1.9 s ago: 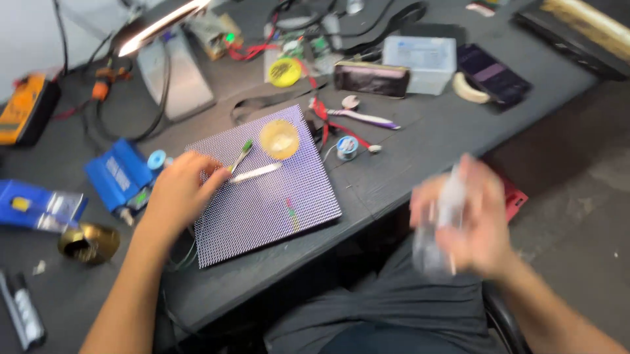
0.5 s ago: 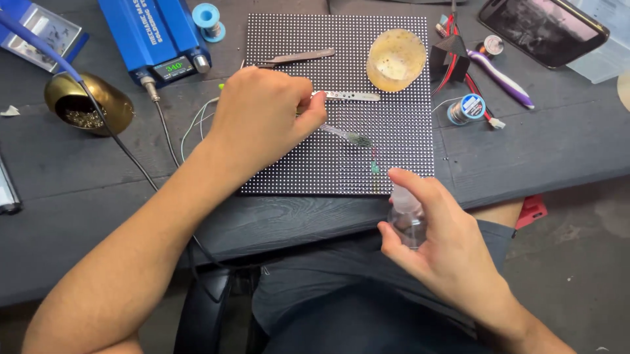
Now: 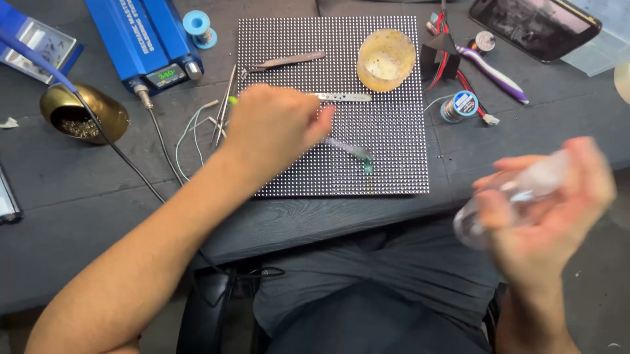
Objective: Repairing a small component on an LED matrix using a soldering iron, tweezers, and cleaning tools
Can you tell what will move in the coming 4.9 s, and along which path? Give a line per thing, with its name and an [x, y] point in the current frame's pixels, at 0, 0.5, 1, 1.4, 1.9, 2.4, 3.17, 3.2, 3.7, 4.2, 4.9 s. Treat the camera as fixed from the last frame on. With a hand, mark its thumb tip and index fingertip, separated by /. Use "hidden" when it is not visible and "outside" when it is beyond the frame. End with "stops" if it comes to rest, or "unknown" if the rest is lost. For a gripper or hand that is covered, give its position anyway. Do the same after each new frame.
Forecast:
clear plastic spray bottle: [512, 200] [572, 147] [564, 145] stops
green and clear toothbrush: [302, 131] [309, 138] [315, 136] [309, 134] [311, 128] [326, 127] [331, 117] [324, 112] [317, 132] [315, 121] [291, 39]
left hand: [330, 110]/[301, 126] [331, 113]/[306, 132] [338, 112]/[310, 127] [339, 114]/[308, 130] [331, 110]/[307, 127] [336, 108]/[319, 128] [342, 94]/[317, 116] [334, 89]/[309, 112] [336, 108]/[317, 123] [333, 99]/[314, 116] [278, 48]/[287, 32]
right hand: [490, 192]/[573, 148] [592, 124]/[613, 113] [502, 224]/[546, 189] [382, 196]/[401, 170] [385, 197]/[413, 168] [436, 198]/[463, 136] [408, 185]/[431, 127] [401, 185]/[426, 126] [364, 176]/[392, 115] [361, 171]/[388, 117] [358, 172]/[385, 116]

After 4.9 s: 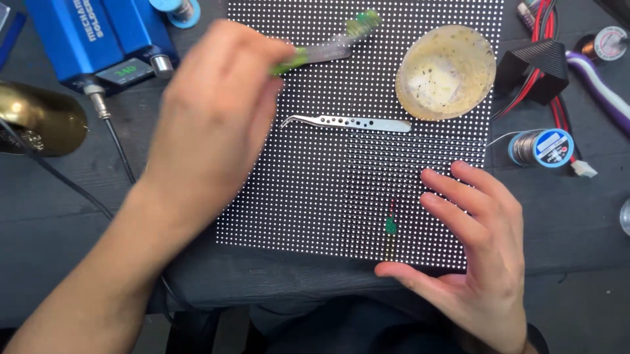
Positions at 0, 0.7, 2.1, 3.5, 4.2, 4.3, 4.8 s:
green and clear toothbrush: [293, 61] [315, 101] stops
silver perforated curved tweezers: [348, 123] [348, 123] [345, 252] stops
left hand: [271, 75]/[285, 52] [315, 135]/[333, 114] [346, 198]/[353, 197] [358, 196]/[361, 193] [375, 194]/[375, 192] [377, 192]/[376, 191] [379, 187]/[378, 190]
right hand: [377, 270]/[431, 201] [376, 263]/[429, 199] [361, 243]/[408, 190] [365, 239]/[412, 186] [378, 236]/[425, 186] [378, 237]/[427, 186] [380, 235]/[431, 188]

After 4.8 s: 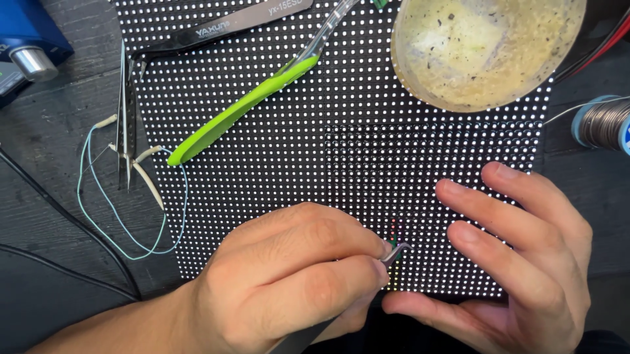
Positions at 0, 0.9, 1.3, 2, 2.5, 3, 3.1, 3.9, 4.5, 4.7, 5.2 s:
silver perforated curved tweezers: [342, 310] [340, 312] [335, 315] [309, 299] [348, 297] [297, 303] outside [297, 343] [327, 324] [340, 320] [356, 314]
left hand: [377, 282]/[376, 276] [379, 285]/[375, 277] [382, 292]/[380, 281] [396, 291]/[376, 272] [430, 312]/[416, 305] [360, 335]/[357, 318] outside [363, 326]/[358, 316] [356, 295]/[362, 286] [364, 306]/[367, 286] [379, 308]/[381, 285]
right hand: [385, 300]/[466, 235] [389, 301]/[466, 235] [391, 300]/[468, 235] outside outside outside outside outside/[573, 310] [557, 275]/[593, 229] [561, 271]/[597, 226] [564, 269]/[588, 229]

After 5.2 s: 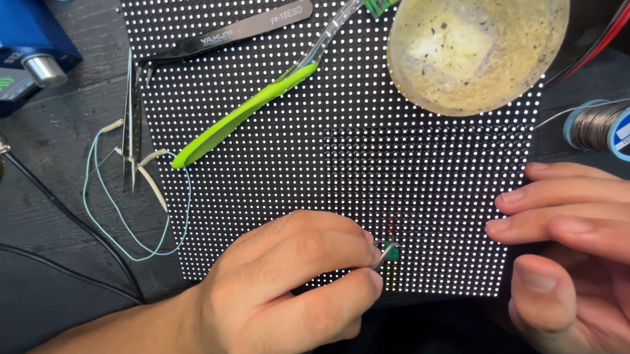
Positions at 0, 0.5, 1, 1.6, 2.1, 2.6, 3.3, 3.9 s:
silver perforated curved tweezers: [343, 307] [355, 306] [356, 308] [354, 313] [353, 312] [354, 313] [352, 312] [348, 314]
left hand: [364, 301]/[368, 279] [378, 293]/[378, 286] [378, 292]/[377, 286] [376, 296]/[373, 291] [373, 299]/[377, 292] [370, 301]/[376, 295] [372, 304]/[375, 291] [368, 309]/[372, 289]

